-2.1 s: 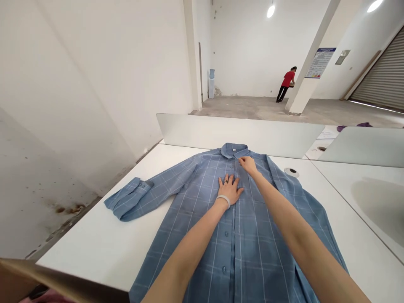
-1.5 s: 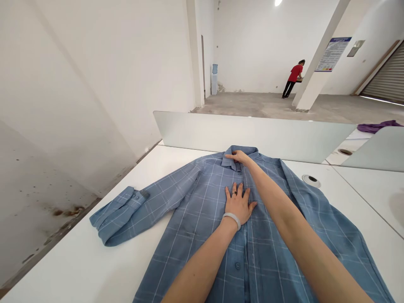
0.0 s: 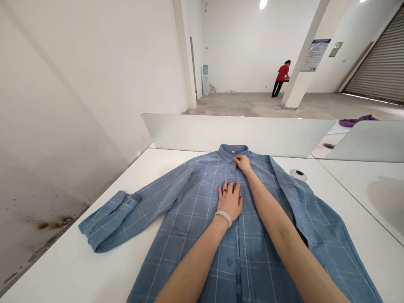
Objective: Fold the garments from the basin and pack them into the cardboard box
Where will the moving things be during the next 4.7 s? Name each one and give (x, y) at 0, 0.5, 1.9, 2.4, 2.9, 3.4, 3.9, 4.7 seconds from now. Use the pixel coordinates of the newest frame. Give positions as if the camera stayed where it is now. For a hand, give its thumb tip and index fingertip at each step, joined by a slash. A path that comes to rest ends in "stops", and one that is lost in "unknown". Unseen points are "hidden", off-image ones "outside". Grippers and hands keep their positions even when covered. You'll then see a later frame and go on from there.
blue plaid button-up shirt: (231, 244) (233, 227) (236, 224) (244, 240) (245, 245) (244, 243) (237, 221) (239, 231)
left hand: (240, 198)/(239, 185) (242, 288)/(246, 273) unknown
right hand: (233, 160)/(232, 161) (235, 160)/(233, 159) (235, 160)/(234, 157) (240, 181)/(238, 178) (253, 204)/(255, 207) (251, 204)/(253, 206) (250, 203)/(237, 199) (248, 209)/(236, 204)

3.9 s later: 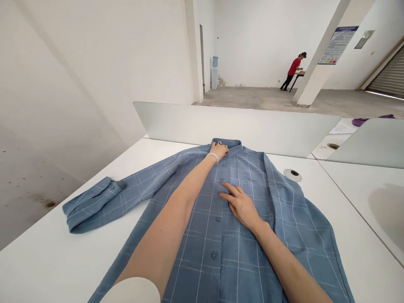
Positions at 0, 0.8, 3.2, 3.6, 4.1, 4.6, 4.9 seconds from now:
blue plaid button-up shirt: (219, 217) (219, 228) (215, 225) (217, 228) (230, 237) (230, 239) (229, 241)
left hand: (225, 154)/(228, 154) (231, 170)/(229, 163) (280, 188)/(282, 183) (278, 187)/(278, 180) (275, 186)/(276, 181) (280, 187)/(280, 180) (254, 177)/(256, 168)
right hand: (231, 200)/(219, 195) (229, 206)/(217, 199) outside outside outside outside outside

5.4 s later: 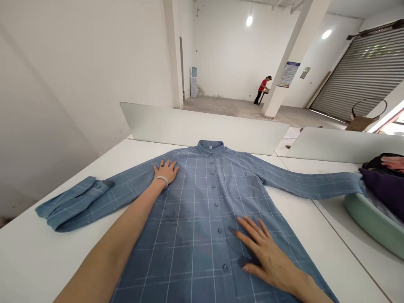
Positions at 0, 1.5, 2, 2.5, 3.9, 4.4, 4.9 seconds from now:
blue plaid button-up shirt: (219, 221) (212, 215) (214, 215) (212, 210) (213, 210) stops
left hand: (178, 167)/(175, 162) (271, 195)/(266, 183) (270, 195)/(267, 183) (183, 148)/(195, 151) (165, 159)/(156, 157) unknown

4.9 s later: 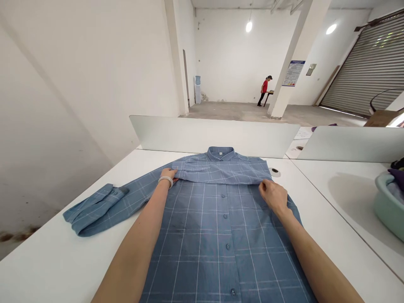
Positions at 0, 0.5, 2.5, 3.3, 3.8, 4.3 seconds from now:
right hand: (264, 184)/(264, 188) (266, 179)/(270, 176) (246, 167)/(234, 171) (238, 162)/(240, 162) (245, 163)/(242, 158) (271, 173)/(260, 168)

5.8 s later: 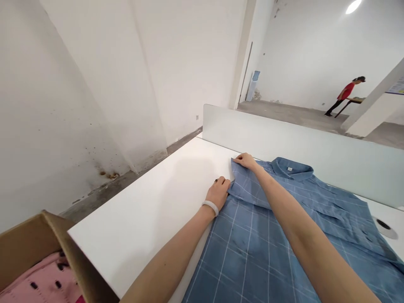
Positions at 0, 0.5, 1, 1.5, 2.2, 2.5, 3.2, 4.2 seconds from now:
blue plaid button-up shirt: (295, 252) (302, 263) (299, 265) (297, 264) (294, 263) (291, 261) (285, 258) (299, 268)
left hand: (224, 190)/(230, 189) (224, 190)/(229, 190) (224, 189)/(228, 190) (226, 188)/(228, 189) (227, 192)/(230, 189) (250, 171)/(246, 167) (254, 171)/(245, 163) (303, 232)/(291, 207)
right hand: (236, 158)/(236, 162) (254, 159)/(253, 158) (344, 206)/(344, 209) (370, 198)/(366, 197) (378, 214)/(366, 216) (396, 217)/(380, 214) (348, 211)/(350, 206) (356, 240)/(356, 223)

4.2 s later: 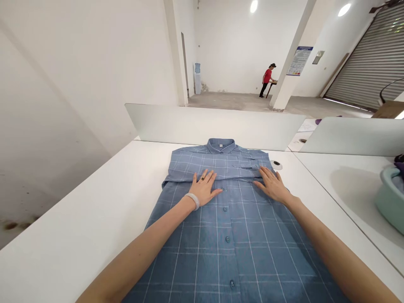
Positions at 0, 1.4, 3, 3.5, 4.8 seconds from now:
blue plaid button-up shirt: (227, 215) (230, 244) (231, 260) (231, 270) (229, 179)
left hand: (222, 189)/(217, 175) outside outside outside (182, 149)/(181, 149)
right hand: (255, 180)/(257, 170) outside outside outside unknown

